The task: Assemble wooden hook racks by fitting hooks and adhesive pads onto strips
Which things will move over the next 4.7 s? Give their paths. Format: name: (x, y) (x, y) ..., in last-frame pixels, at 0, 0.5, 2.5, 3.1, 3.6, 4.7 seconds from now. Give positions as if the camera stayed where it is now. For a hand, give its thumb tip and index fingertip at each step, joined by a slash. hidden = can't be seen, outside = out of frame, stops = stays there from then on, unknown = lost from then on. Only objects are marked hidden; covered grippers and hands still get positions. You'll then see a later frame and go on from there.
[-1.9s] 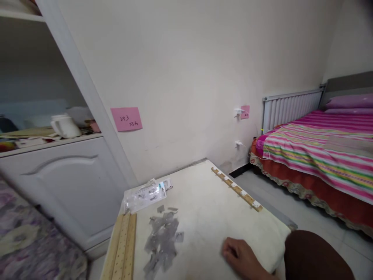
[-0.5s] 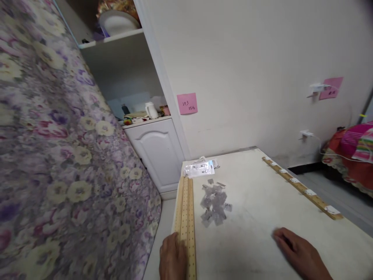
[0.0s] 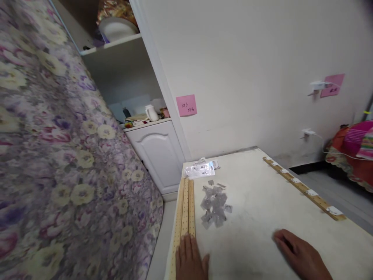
perforated wooden strip: (192, 229) (196, 224) (261, 240) (258, 233) (252, 236) (254, 240)
right hand: (277, 241)/(278, 245) (277, 240)/(277, 244) (272, 240)/(263, 229) (264, 243)/(257, 233) (264, 245)/(257, 232) (266, 247)/(259, 233)

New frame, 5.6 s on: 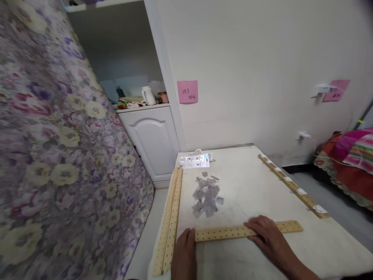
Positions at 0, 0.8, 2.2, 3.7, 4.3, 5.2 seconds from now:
metal hook with clear adhesive pad: (220, 200) (220, 200) (219, 203) (196, 239) (201, 240) (194, 238)
left hand: (187, 247)/(192, 230) (186, 246)/(192, 229) (191, 250)/(195, 238) (198, 246)/(201, 258) (199, 249)/(199, 264) (192, 248)/(195, 255)
right hand: (251, 237)/(245, 226) (252, 234)/(246, 224) (219, 211)/(219, 211) (199, 252)/(201, 254) (201, 235)/(201, 235) (198, 228)/(197, 231)

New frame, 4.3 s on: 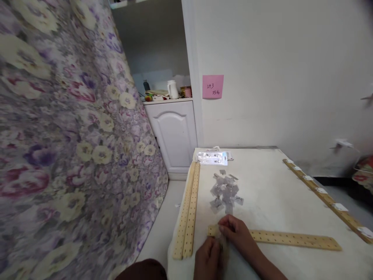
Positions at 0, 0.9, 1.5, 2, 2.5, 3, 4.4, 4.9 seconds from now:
metal hook with clear adhesive pad: (220, 233) (211, 229) (212, 228) (212, 228) (212, 227) (211, 228) (213, 229) (216, 227)
left hand: (220, 240)/(218, 254) (210, 238)/(213, 245) (209, 237)/(213, 241) (209, 237)/(212, 241) (209, 236)/(212, 240) stops
right hand: (221, 227)/(220, 228) (217, 221)/(215, 223) (217, 221)/(216, 223) (217, 221)/(215, 222) (216, 224)/(215, 221) (217, 226)/(214, 218) (216, 225)/(214, 216) (245, 228)/(240, 226)

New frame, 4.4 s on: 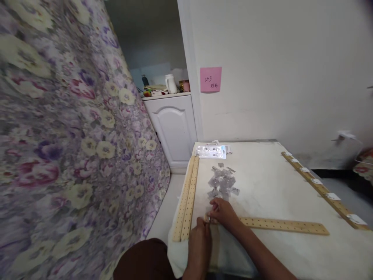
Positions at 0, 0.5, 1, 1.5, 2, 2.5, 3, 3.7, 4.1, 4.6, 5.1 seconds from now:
metal hook with clear adhesive pad: hidden (226, 200) (226, 200) (226, 200) (226, 200) (226, 200) (226, 200) (223, 199) (262, 217) (271, 227) (267, 225)
left hand: (206, 225)/(207, 226) (207, 223)/(208, 227) (207, 228)/(206, 218) (208, 228)/(211, 220) (205, 230)/(206, 227) (208, 232)/(209, 233) (222, 227)/(224, 225) (223, 203)/(223, 205) (257, 222)/(258, 230) (262, 228)/(265, 232) (258, 221)/(262, 228)
right hand: (212, 213)/(210, 205) (238, 215)/(234, 214) (223, 230)/(209, 219) (223, 231)/(209, 221) (241, 227)/(234, 218) (257, 227)/(250, 220) (254, 228)/(250, 217) (263, 224)/(258, 223) (275, 213)/(264, 217) (275, 229)/(267, 221) (272, 220)/(269, 218)

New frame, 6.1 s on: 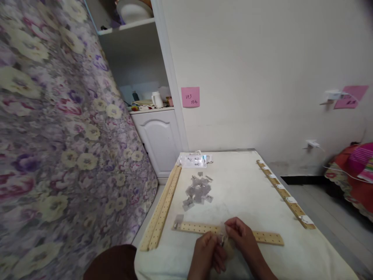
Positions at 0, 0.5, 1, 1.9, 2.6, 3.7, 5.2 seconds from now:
metal hook with clear adhesive pad: (223, 235) (207, 237) (190, 229) (193, 227) (192, 227) stops
left hand: (217, 233)/(219, 244) (202, 241)/(206, 250) (189, 236)/(191, 242) (192, 231)/(194, 238) (193, 230)/(195, 238) (193, 228)/(197, 239) (190, 239)/(191, 232)
right hand: (226, 227)/(227, 229) (212, 230)/(211, 229) (198, 221)/(195, 222) (200, 221)/(196, 219) (201, 221)/(197, 219) (198, 225)/(198, 220) (204, 217)/(202, 215)

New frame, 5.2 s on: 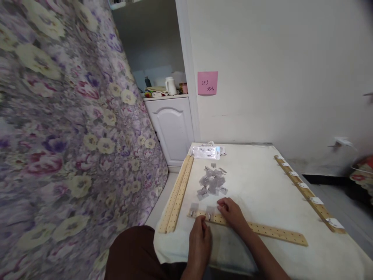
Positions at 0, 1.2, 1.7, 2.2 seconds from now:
left hand: (207, 226)/(207, 219) (210, 218)/(210, 216) (208, 223)/(205, 222) (207, 223)/(206, 223)
right hand: (220, 207)/(217, 204) (213, 213)/(214, 208) (229, 192)/(227, 191) (227, 190)/(226, 191)

